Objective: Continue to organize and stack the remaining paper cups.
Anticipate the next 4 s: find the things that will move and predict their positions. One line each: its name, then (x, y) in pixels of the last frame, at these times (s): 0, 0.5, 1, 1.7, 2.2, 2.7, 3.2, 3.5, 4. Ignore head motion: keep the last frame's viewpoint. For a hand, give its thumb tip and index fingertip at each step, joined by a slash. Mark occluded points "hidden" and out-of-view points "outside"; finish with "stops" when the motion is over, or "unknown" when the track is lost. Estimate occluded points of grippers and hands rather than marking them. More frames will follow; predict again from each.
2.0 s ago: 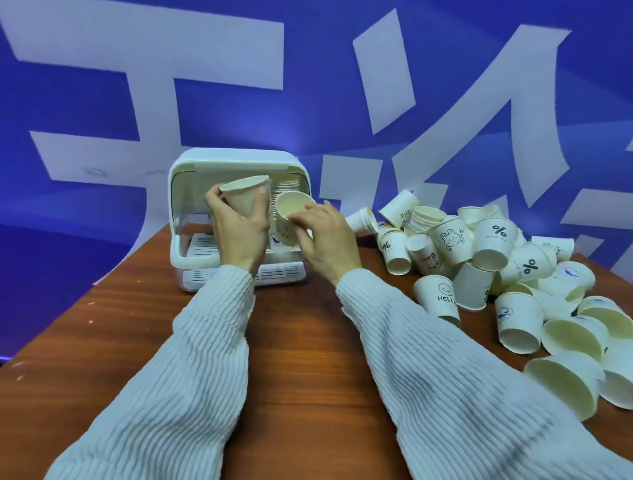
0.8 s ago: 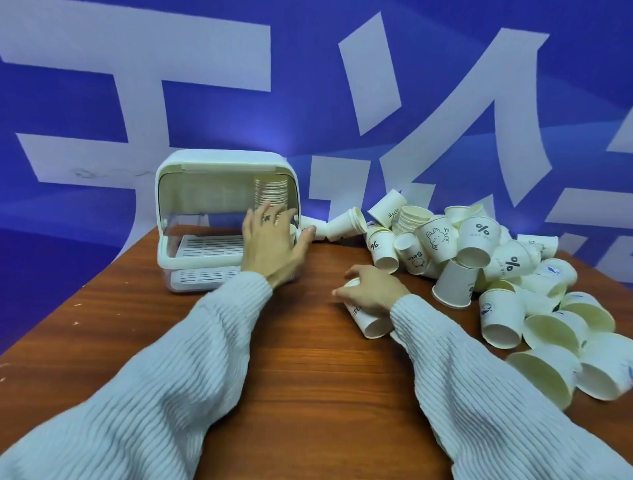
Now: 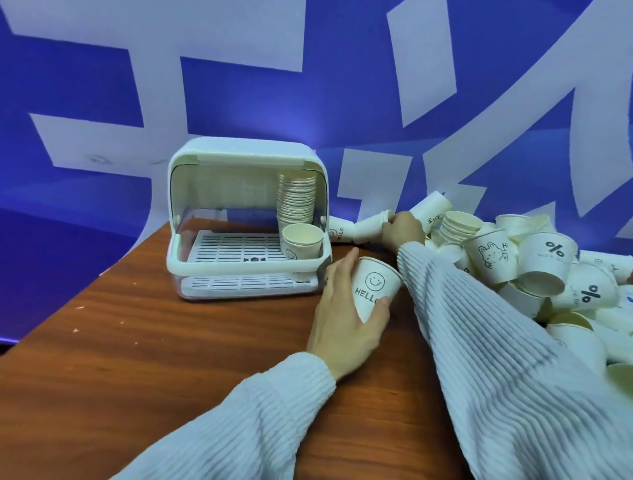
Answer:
HELLO smiley paper cup: (374, 287) (328, 258) (245, 215) (294, 195) (309, 236) (309, 236) hidden hidden hidden
white paper cup: (372, 228) (402, 211) (309, 213) (310, 240) hidden hidden hidden hidden hidden
paper cup with black print: hidden (351, 273) (351, 273) (351, 273) (351, 273) (378, 267) (340, 194) (309, 217) (309, 231)
HELLO smiley paper cup: hidden hidden hidden hidden hidden (354, 274) (279, 237) (262, 237) (274, 191)
left hand: (384, 298)/(354, 250) (346, 251)/(300, 208) (273, 214)/(228, 190) (311, 211)/(276, 170) (333, 243)/(305, 217) (369, 304)/(355, 238) (299, 256)/(252, 207) (286, 246)/(232, 208) (302, 202)/(255, 170)
right hand: (386, 226)/(387, 230) (414, 201)/(410, 209) (319, 214)/(320, 224) (349, 226)/(350, 231) (356, 264)/(352, 245) (378, 251)/(380, 255) (373, 194)/(364, 201) (333, 206)/(325, 200) (322, 204)/(325, 204)

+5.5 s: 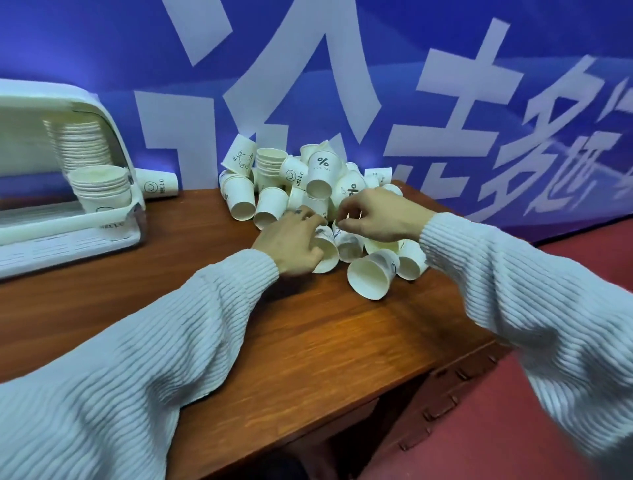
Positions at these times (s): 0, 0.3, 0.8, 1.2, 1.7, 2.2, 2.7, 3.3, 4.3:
paper cup with cartoon print: (322, 249) (318, 250) (146, 145) outside (33, 123) (103, 173) (83, 169) (83, 169) hidden
white printed paper cup: (372, 274) (370, 278) (223, 161) (87, 142) (95, 178) hidden hidden hidden hidden
white paper cup: (270, 207) (270, 207) (270, 207) (270, 207) (270, 207) (270, 207) (269, 223) (232, 228) (60, 163)
paper cup with percent sign: (321, 173) (321, 173) (321, 173) (321, 173) (321, 173) (321, 173) (321, 173) hidden (103, 113)
left hand: (316, 247)/(323, 222) (308, 231)/(318, 222) (114, 136)/(121, 128) outside outside (73, 166)/(83, 168) (187, 188)/(186, 172) (252, 239)/(212, 194) (88, 160)/(37, 146)
right hand: (338, 223)/(339, 226) (354, 259)/(351, 251) (241, 138)/(238, 143) (117, 127)/(108, 125) (120, 167)/(117, 172) (152, 167)/(132, 161) (253, 213)/(261, 195) (286, 149)/(288, 139) (138, 127)/(132, 132)

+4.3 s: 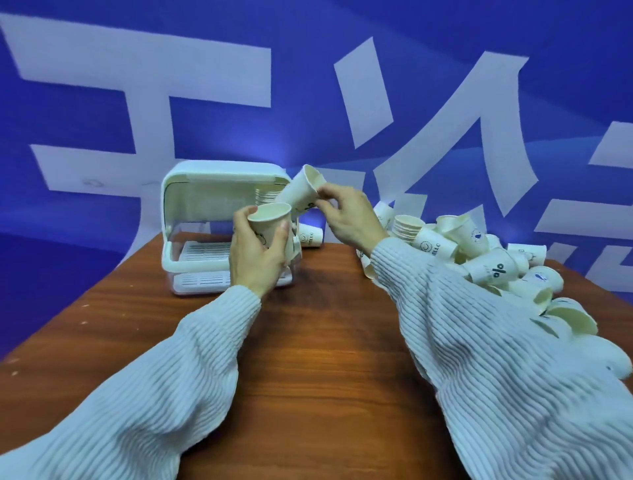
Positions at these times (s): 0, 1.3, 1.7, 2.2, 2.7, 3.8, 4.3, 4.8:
HELLO smiley paper cup: (310, 235) (310, 235) (310, 235) (305, 236) (326, 254) (290, 235) (219, 204) (256, 185)
paper cup with percent sign: (372, 256) (372, 256) (372, 256) (372, 256) (372, 256) (349, 234) (266, 213) hidden
left hand: (286, 222)/(258, 210) (284, 230)/(262, 212) (285, 229)/(271, 206) (291, 254)/(274, 224) (329, 275)/(314, 231) (301, 252)/(273, 202) (238, 218)/(194, 185) (272, 202)/(242, 174)
right hand: (319, 199)/(313, 202) (276, 250)/(282, 203) (307, 238)/(312, 219) (304, 247)/(314, 229) (322, 250)/(327, 255) (332, 246)/(362, 218) (262, 220)/(278, 219) (257, 235)/(286, 202)

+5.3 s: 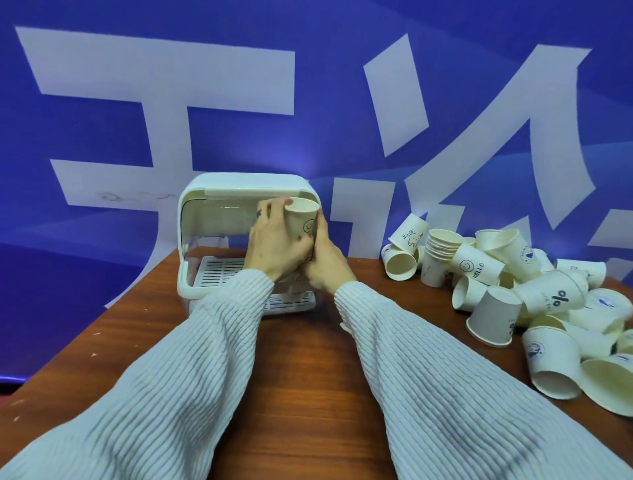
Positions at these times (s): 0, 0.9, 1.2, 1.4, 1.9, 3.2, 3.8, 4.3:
HELLO smiley paper cup: (302, 220) (295, 234) (295, 234) (295, 234) (295, 234) hidden hidden hidden
white paper cup with blue logo: (551, 361) (551, 361) (551, 361) (551, 361) (544, 341) (242, 217) (286, 206) (294, 232)
white paper cup with blue logo: outside outside outside outside outside (286, 234) hidden hidden
left hand: (307, 233)/(290, 206) (394, 268)/(395, 256) (546, 347)/(533, 320) (586, 378)/(565, 334) (563, 363)/(525, 318) (258, 224)/(217, 196) (296, 220)/(272, 192) (283, 228)/(284, 224)
right hand: (291, 261)/(322, 203) (384, 306)/(375, 286) (562, 347)/(563, 335) outside outside (289, 255)/(287, 235) (281, 249)/(316, 195) (283, 255)/(319, 201)

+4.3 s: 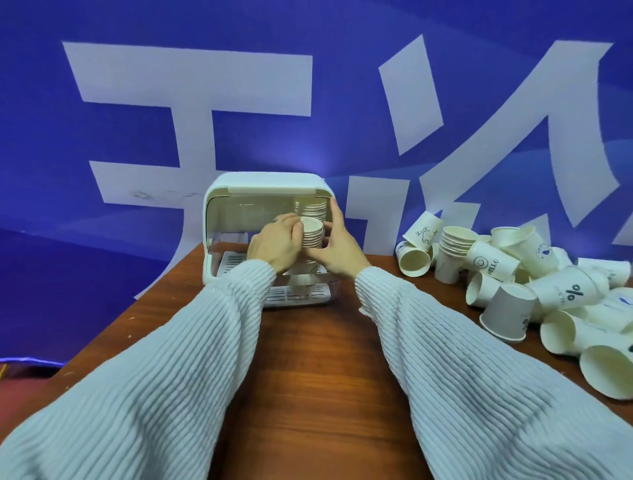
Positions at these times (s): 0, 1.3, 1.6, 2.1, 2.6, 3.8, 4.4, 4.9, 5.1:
white paper cup with blue logo: (311, 228) (297, 224) (297, 224) (297, 224) hidden hidden hidden hidden hidden
paper cup with percent sign: (508, 311) (525, 320) (497, 298) (373, 214) (251, 204) (280, 215) hidden hidden hidden
white paper cup with blue logo: (608, 371) (592, 365) (555, 335) (422, 248) (309, 204) hidden hidden hidden hidden
stack of nested paper cups: (311, 244) (311, 244) (311, 244) (311, 244) (311, 244) (283, 234) stops
left hand: (299, 224)/(300, 220) (538, 319)/(511, 295) (514, 281)/(486, 257) (375, 225)/(343, 220) (271, 223)/(238, 204) (297, 239)/(266, 212) (289, 234)/(250, 208) (358, 242)/(351, 222) (402, 257)/(398, 251)
right hand: (300, 249)/(335, 198) outside (610, 326)/(603, 331) (462, 256)/(453, 263) (329, 193)/(324, 189) (329, 236)/(324, 224) (344, 252)/(339, 240) (359, 255)/(351, 250) (411, 272)/(400, 269)

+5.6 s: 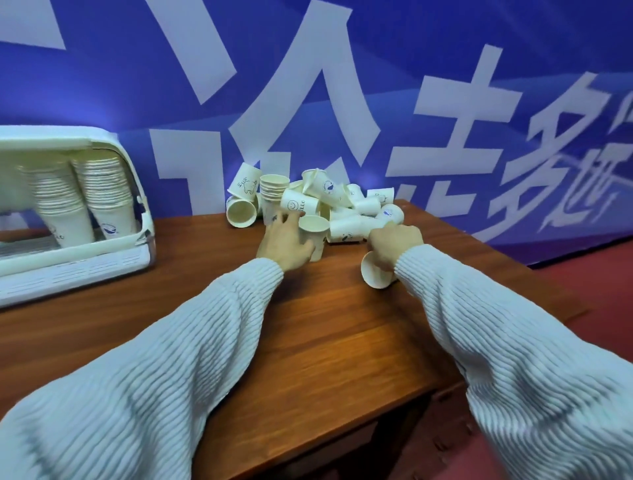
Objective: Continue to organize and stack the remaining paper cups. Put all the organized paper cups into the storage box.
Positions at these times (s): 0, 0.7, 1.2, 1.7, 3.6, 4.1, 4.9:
paper cup with percent sign: (314, 236) (202, 189) outside (37, 193) (98, 227) (98, 227) hidden
paper cup with cartoon print: (379, 269) (250, 204) (95, 208) (92, 241) hidden hidden hidden
white printed paper cup: hidden (290, 244) (290, 244) hidden (369, 251) (343, 236) (67, 167)
white paper cup with blue logo: (400, 243) (400, 243) hidden hidden hidden (412, 237) (131, 163)
left hand: (310, 244)/(299, 216) (203, 196)/(185, 192) outside (49, 204)/(32, 179) (381, 273)/(363, 250) (351, 257)/(327, 226) (99, 191)/(47, 155)
right hand: (375, 252)/(378, 250) (277, 191)/(280, 203) (125, 199)/(118, 198) (116, 212)/(126, 213) (381, 221)/(371, 234) (424, 228)/(422, 231) (189, 168)/(183, 160)

